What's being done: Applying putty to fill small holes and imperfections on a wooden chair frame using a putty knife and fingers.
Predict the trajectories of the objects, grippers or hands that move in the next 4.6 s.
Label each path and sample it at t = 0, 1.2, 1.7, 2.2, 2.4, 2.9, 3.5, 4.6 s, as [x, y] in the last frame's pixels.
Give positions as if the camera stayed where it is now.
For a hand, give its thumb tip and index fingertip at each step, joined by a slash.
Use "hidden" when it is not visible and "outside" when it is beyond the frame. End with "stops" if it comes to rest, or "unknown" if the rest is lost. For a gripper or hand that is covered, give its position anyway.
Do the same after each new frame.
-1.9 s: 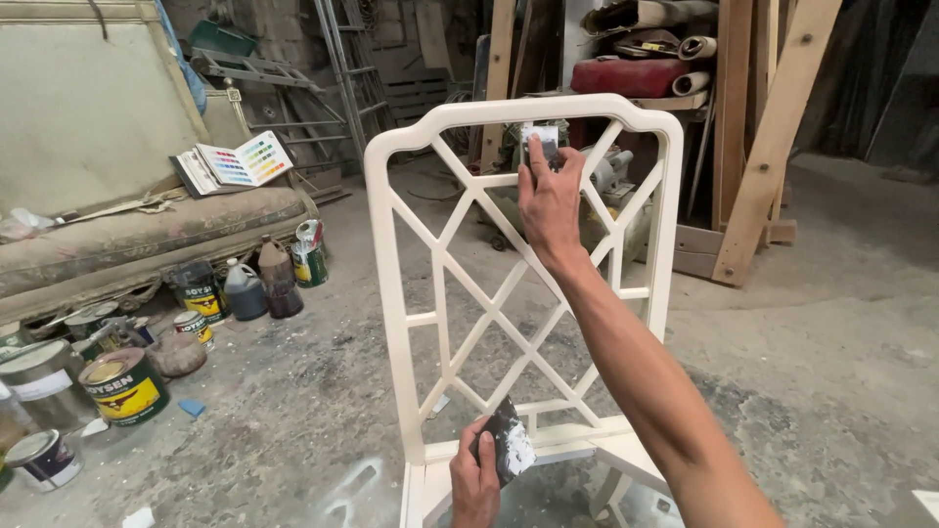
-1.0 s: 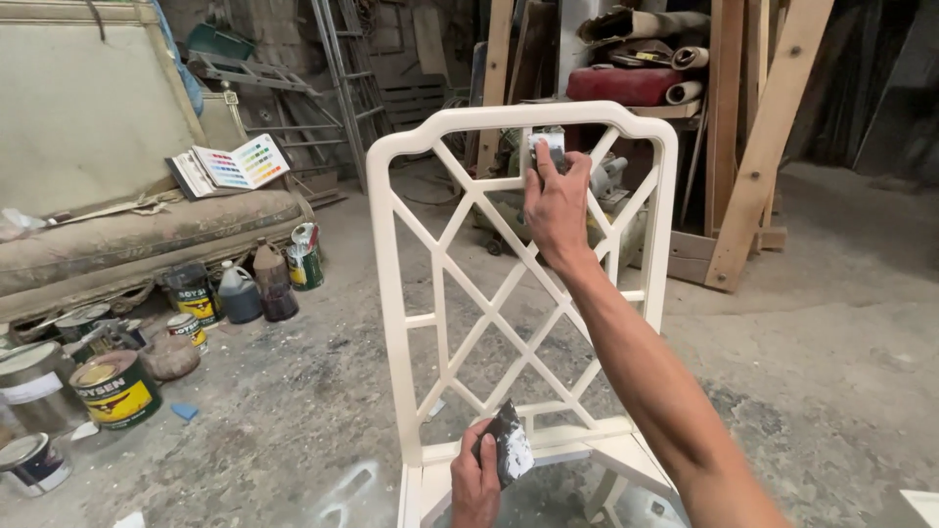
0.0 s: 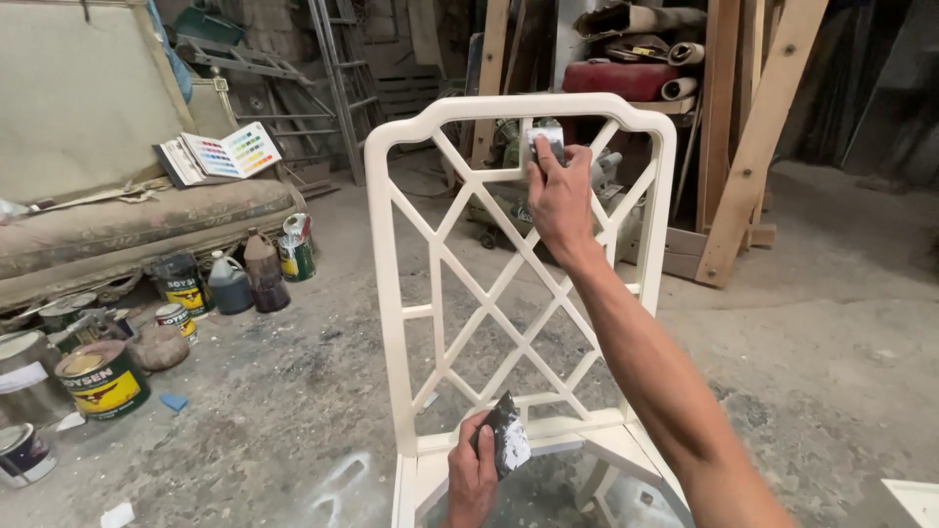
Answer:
narrow metal putty blade: [544, 145] [557, 144] [545, 133] [557, 139] [551, 138] [550, 142] [527, 169] [496, 155]
wide metal scraper with white putty: [505, 436] [502, 437] [506, 434] [503, 436] [504, 435] [505, 437] [491, 439] [479, 440]
left hand: [484, 427]/[492, 418] [482, 431]/[489, 419] [485, 429]/[492, 419] [484, 429]/[492, 420] [485, 430]/[494, 418] [486, 430]/[493, 418] [474, 435]/[484, 420] [463, 438]/[473, 420]
right hand: [530, 165]/[542, 134] [556, 161]/[559, 138] [542, 148]/[545, 131] [554, 153]/[555, 141] [544, 154]/[549, 132] [551, 152]/[551, 140] [516, 173]/[523, 182] [491, 151]/[491, 154]

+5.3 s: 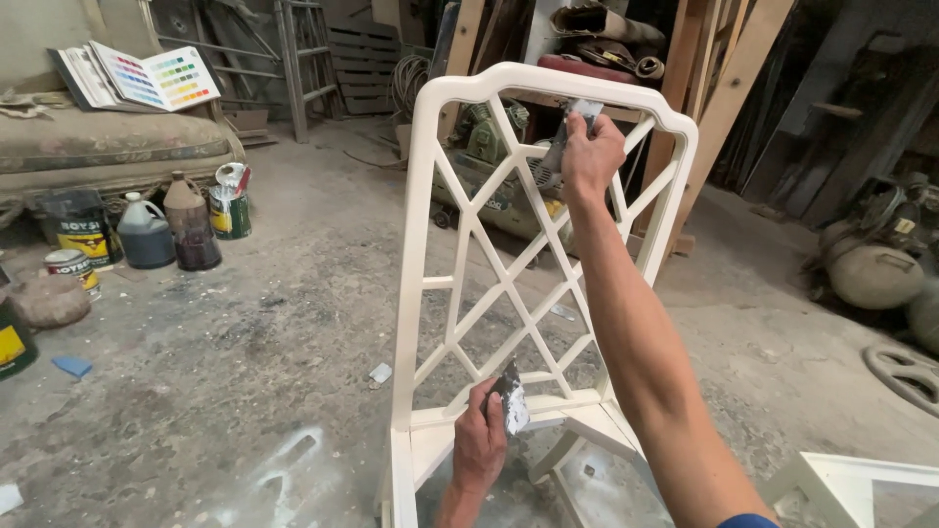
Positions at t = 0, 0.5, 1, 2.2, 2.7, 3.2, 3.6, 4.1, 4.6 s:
narrow metal putty blade: [580, 120] [583, 142] [576, 120] [589, 132] [586, 126] [608, 135] [603, 128] stops
right hand: [576, 110]/[568, 121] [583, 128]/[579, 153] [573, 110]/[568, 133] [588, 119]/[582, 134] [585, 111]/[580, 131] [605, 121]/[600, 135] [600, 118]/[607, 141] [595, 110]/[597, 128] [596, 109]/[595, 128]

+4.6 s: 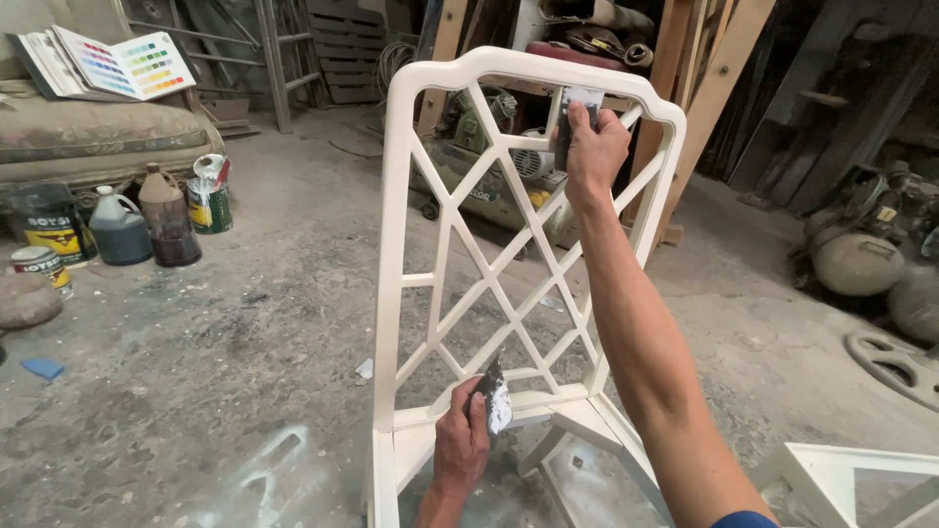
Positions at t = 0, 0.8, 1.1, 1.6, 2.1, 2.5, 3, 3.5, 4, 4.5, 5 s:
narrow metal putty blade: [580, 114] [572, 123] [569, 115] [570, 119] [584, 129] [570, 115] [572, 120] [623, 174] [653, 271] [669, 209] [630, 108]
wide metal scraper with white putty: [493, 397] [493, 401] [492, 399] [493, 400] [492, 399] [491, 400] [495, 404] [485, 405] [474, 451] [458, 513] [450, 510]
left hand: [477, 398]/[484, 382] [476, 398]/[481, 383] [474, 399]/[477, 383] [475, 400]/[480, 384] [476, 398]/[479, 384] [473, 399]/[475, 384] [478, 402]/[481, 386] [466, 398]/[465, 383] [445, 427]/[451, 438] [434, 480]/[431, 501] [422, 487]/[413, 524]
right hand: [576, 99]/[575, 120] [578, 110]/[567, 129] [576, 98]/[566, 122] [571, 102]/[563, 122] [594, 117]/[584, 132] [581, 97]/[575, 118] [577, 103]/[578, 127] [629, 169]/[629, 197] [646, 286]/[647, 276] [682, 219]/[653, 217] [640, 120]/[614, 120]

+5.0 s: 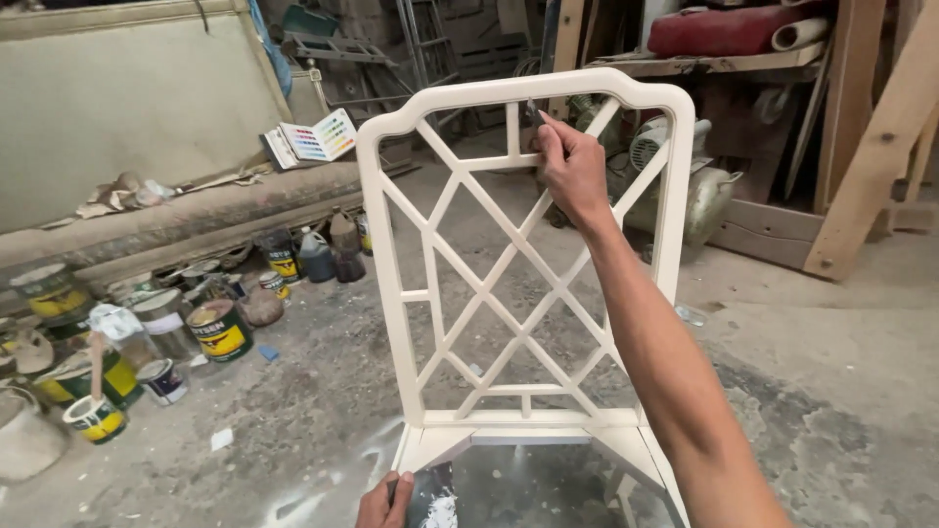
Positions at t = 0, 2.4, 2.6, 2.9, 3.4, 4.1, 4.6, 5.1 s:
narrow metal putty blade: [536, 117] [505, 116] [510, 115] [523, 121] [437, 409] [440, 452] [443, 455] [511, 309]
wide metal scraper with white putty: [431, 499] hidden hidden [431, 495] [378, 435] [402, 443] [406, 445] [411, 461]
right hand: [543, 128]/[528, 131] [503, 138]/[506, 112] [526, 141]/[512, 113] [536, 146]/[521, 126] [462, 435]/[439, 400] [444, 490]/[434, 452] [447, 487]/[433, 451] [521, 328]/[511, 332]

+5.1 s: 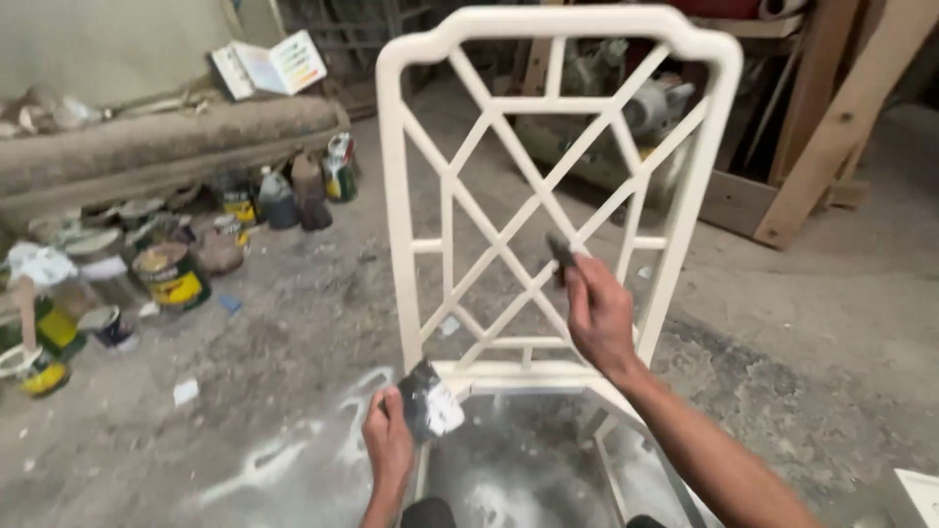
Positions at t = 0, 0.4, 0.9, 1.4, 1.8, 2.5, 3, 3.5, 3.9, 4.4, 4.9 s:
narrow metal putty blade: [560, 252] [596, 71] [581, 59] [562, 58] [570, 62] [564, 55] [584, 108] [526, 198] [481, 120] [468, 76] [458, 75]
left hand: [389, 390]/[400, 413] [397, 396]/[407, 400] [401, 393]/[409, 407] [404, 393]/[411, 418] [404, 393]/[413, 413] [404, 395]/[414, 410] [401, 396]/[411, 410] [397, 395]/[401, 401] [399, 395]/[385, 402] [406, 393]/[411, 403] [408, 391]/[419, 406]
right hand: [571, 272]/[557, 276] [594, 83]/[599, 67] [579, 76]/[588, 58] [557, 83]/[564, 49] [586, 90]/[574, 58] [560, 76]/[558, 46] [589, 132]/[579, 112] [523, 211]/[517, 203] [476, 140]/[464, 134] [462, 93]/[447, 99] [454, 92]/[443, 116]

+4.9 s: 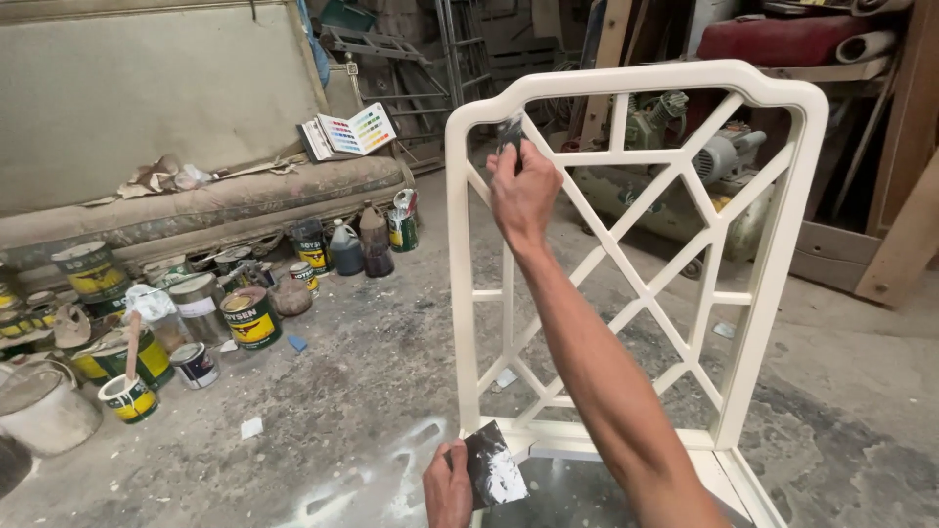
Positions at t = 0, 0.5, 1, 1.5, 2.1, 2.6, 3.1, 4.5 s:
narrow metal putty blade: [511, 135] [525, 316] [575, 438] outside outside outside outside [629, 488]
wide metal scraper with white putty: [493, 465] [491, 462] [473, 455] [487, 439] [479, 260] [475, 197] [479, 196] [484, 482]
left hand: [455, 442]/[466, 460] [451, 443]/[465, 466] [444, 439]/[443, 440] [462, 412]/[460, 399] [478, 183]/[465, 173] [502, 127]/[494, 97] [510, 120]/[481, 133] [440, 467]/[444, 467]
right hand: [506, 150]/[496, 172] [534, 332]/[515, 317] [575, 456]/[569, 418] outside/[625, 514] outside/[620, 517] outside/[621, 527] [620, 527]/outside [636, 516]/[624, 473]

